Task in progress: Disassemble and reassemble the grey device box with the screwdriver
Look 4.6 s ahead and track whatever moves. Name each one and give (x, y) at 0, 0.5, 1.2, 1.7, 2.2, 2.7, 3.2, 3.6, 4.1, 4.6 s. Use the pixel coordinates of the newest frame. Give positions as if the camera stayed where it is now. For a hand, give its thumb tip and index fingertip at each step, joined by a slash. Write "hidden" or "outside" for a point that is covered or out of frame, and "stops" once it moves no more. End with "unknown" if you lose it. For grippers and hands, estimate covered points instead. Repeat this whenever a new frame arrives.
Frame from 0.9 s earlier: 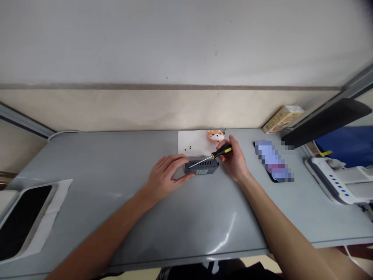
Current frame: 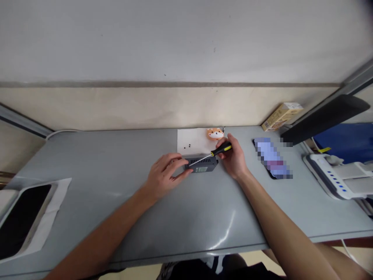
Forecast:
black and yellow screwdriver: (216, 152) (216, 152) (212, 144) (224, 142) (234, 148) (235, 148) (232, 141) (214, 144) (213, 145) (221, 139)
left hand: (189, 169)/(187, 164) (189, 170)/(188, 167) (187, 169)/(189, 167) (188, 168)/(189, 165) (210, 164)/(211, 162) (209, 165)/(214, 164) (207, 167)/(213, 166) (206, 168)/(216, 165) (194, 174)/(209, 162) (201, 163)/(199, 158)
right hand: (228, 134)/(219, 147) (228, 133)/(219, 147) (223, 135)/(212, 141) (243, 128)/(229, 139) (250, 128)/(240, 144) (247, 130)/(241, 144) (252, 128)/(239, 138) (224, 136)/(214, 141) (224, 135)/(214, 142) (238, 129)/(224, 136)

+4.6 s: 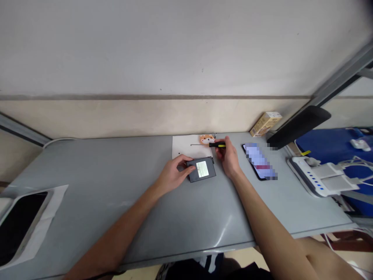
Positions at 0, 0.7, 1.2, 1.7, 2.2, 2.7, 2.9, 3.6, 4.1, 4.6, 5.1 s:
black and yellow screwdriver: (212, 145) (219, 143) (222, 149) (213, 151) (212, 152) (213, 151) (213, 152) (205, 150) (200, 151) (225, 148) (226, 151)
grey device box: (201, 170) (201, 167) (199, 164) (198, 164) (198, 164) (198, 164) (198, 163) (198, 164) (199, 164) (195, 164) (195, 164)
left hand: (194, 167)/(193, 162) (196, 178)/(197, 160) (188, 160)/(189, 166) (180, 162)/(187, 158) (180, 164)/(188, 160) (180, 165)/(188, 159) (180, 165)/(188, 160) (168, 155)/(176, 153) (191, 169)/(197, 160) (189, 169)/(196, 162) (193, 168)/(202, 159)
right hand: (227, 135)/(215, 142) (235, 134)/(224, 140) (234, 136)/(228, 145) (225, 138)/(217, 147) (224, 140)/(216, 147) (225, 140)/(217, 147) (224, 140)/(217, 147) (215, 141)/(207, 147) (210, 144)/(201, 148) (237, 138)/(232, 145) (236, 139)/(233, 146)

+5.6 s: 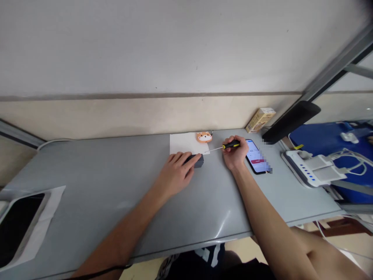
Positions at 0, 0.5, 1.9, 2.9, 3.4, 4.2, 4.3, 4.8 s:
black and yellow screwdriver: (226, 146) (226, 145) (225, 146) (229, 144) (231, 143) (221, 174) (220, 174) (222, 171)
left hand: (191, 166)/(201, 156) (194, 166)/(203, 155) (197, 166)/(203, 156) (195, 167)/(206, 156) (188, 164)/(186, 156) (187, 163)/(186, 160) stops
right hand: (235, 135)/(233, 142) (236, 137)/(234, 142) (235, 134)/(233, 141) (240, 136)/(237, 140) (242, 135)/(240, 140) (224, 163)/(221, 178) (224, 163)/(221, 178) (226, 161)/(221, 175)

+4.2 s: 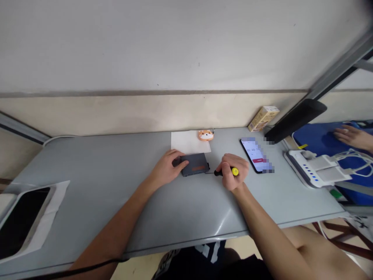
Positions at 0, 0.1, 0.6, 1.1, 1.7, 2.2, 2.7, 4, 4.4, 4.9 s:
black and yellow screwdriver: (221, 173) (221, 172) (222, 170) (223, 171) (205, 177) (214, 166) (220, 152) (209, 155) stops
grey device box: (194, 164) (194, 164) (195, 164) (194, 165) (195, 165) (195, 164) (194, 163) (186, 175) (182, 173) (183, 172)
left hand: (187, 161)/(187, 158) (187, 161)/(187, 158) (185, 160)/(187, 157) (179, 156)/(185, 153) (180, 159)/(187, 158) (192, 173)/(193, 172) (182, 145)/(181, 145) (182, 163)/(186, 157) (182, 164)/(188, 159) (184, 169)/(191, 163)
right hand: (224, 162)/(221, 176) (225, 161)/(221, 176) (226, 159)/(221, 173) (230, 159)/(223, 173) (208, 169)/(203, 179) (227, 154)/(216, 165) (234, 143)/(225, 149) (213, 143)/(209, 155) (220, 142)/(213, 153) (219, 142)/(212, 153)

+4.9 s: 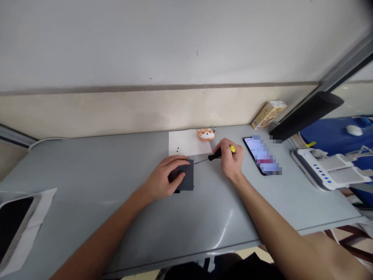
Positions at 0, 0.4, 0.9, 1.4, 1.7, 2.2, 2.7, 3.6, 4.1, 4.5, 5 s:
black and yellow screwdriver: (214, 156) (213, 155) (214, 156) (214, 156) (213, 155) (214, 155) (214, 166) (218, 158) (221, 150) (225, 148) (227, 148)
small black screw: hidden hidden hidden hidden hidden hidden (197, 186) (196, 176) (197, 164) (197, 155) (198, 146)
left hand: (183, 173)/(191, 166) (183, 172)/(190, 166) (183, 172)/(191, 166) (184, 171)/(190, 166) (183, 172)/(190, 166) (184, 172)/(191, 166) (184, 172)/(191, 167) (194, 178)/(196, 178) (186, 155)/(190, 154) (196, 144)/(198, 145) (184, 174)/(189, 162)
right hand: (222, 142)/(214, 155) (221, 141)/(213, 154) (220, 144)/(213, 155) (221, 145)/(214, 154) (220, 144)/(214, 154) (222, 143)/(215, 154) (218, 150)/(214, 163) (226, 140)/(220, 153) (231, 137)/(224, 145) (237, 137)/(229, 144) (238, 137)/(231, 142)

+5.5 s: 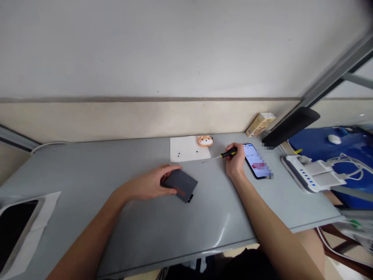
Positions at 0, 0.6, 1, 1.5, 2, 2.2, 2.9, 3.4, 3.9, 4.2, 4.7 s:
black and yellow screwdriver: (224, 155) (222, 170) (226, 168) (226, 166) (216, 167) (218, 167) (213, 159) (217, 156) stops
grey device box: (181, 184) (193, 177) (192, 176) (192, 177) (194, 178) stops
grey device cover with red lettering: hidden (194, 176) (202, 175) (218, 172) (216, 175) stops
left hand: (176, 189)/(183, 170) (187, 190)/(190, 169) (192, 189)/(192, 166) (191, 188)/(193, 165) (192, 189)/(199, 175) stops
right hand: (235, 145)/(230, 150) (224, 157)/(223, 169) (231, 156)/(224, 170) (230, 154)/(226, 165) (221, 155)/(217, 169) (224, 154)/(219, 168) (219, 149)/(214, 150) (227, 144)/(223, 148) (230, 140)/(222, 147) (233, 138)/(220, 147) (233, 140)/(218, 150)

